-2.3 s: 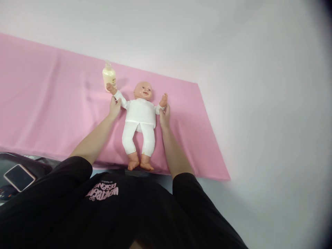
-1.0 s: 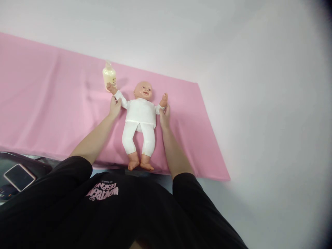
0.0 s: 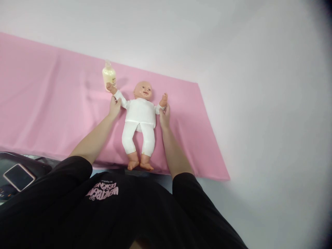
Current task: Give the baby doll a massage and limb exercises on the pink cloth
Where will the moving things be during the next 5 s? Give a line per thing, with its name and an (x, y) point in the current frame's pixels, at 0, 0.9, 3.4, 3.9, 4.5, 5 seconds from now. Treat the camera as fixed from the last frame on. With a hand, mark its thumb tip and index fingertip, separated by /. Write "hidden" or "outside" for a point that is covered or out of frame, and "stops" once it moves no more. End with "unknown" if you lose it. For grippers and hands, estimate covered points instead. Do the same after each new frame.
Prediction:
left hand: (122, 95)/(118, 97) (130, 105)/(131, 99) (132, 105)/(132, 98) (118, 95)/(117, 94) (132, 105)/(133, 100) (121, 95)/(118, 96)
right hand: (159, 105)/(162, 100) (154, 110)/(155, 103) (153, 109)/(155, 103) (165, 103)/(170, 94) (152, 110)/(153, 104) (163, 105)/(168, 96)

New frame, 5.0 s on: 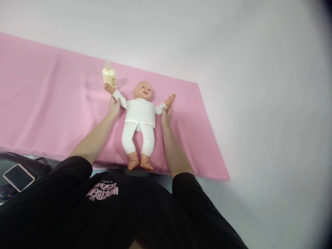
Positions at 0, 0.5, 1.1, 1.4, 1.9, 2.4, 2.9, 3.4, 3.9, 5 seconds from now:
left hand: (121, 95)/(118, 96) (126, 98)/(123, 96) (129, 101)/(127, 96) (120, 95)/(118, 95) (129, 101)/(127, 96) (130, 104)/(131, 97) (125, 97)/(122, 95) stops

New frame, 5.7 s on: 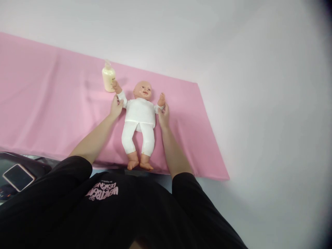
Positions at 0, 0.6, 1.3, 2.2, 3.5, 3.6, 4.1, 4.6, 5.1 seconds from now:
left hand: (124, 98)/(121, 96) (122, 96)/(119, 96) (130, 104)/(131, 98) stops
right hand: (158, 107)/(161, 100) (164, 106)/(170, 98) (157, 108)/(160, 101) (155, 108)/(159, 102) stops

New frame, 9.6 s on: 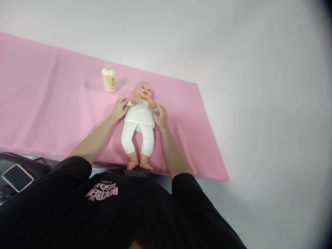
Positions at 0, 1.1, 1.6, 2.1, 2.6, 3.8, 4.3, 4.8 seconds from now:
left hand: (128, 106)/(131, 98) (128, 106)/(132, 98) (128, 106)/(132, 99) (128, 106)/(131, 98) (128, 105)/(131, 98) (120, 95)/(118, 95) stops
right hand: (153, 109)/(153, 103) (153, 110)/(153, 103) (153, 109)/(153, 103) (153, 110)/(153, 103) (153, 109)/(154, 103) (166, 106)/(172, 99) unknown

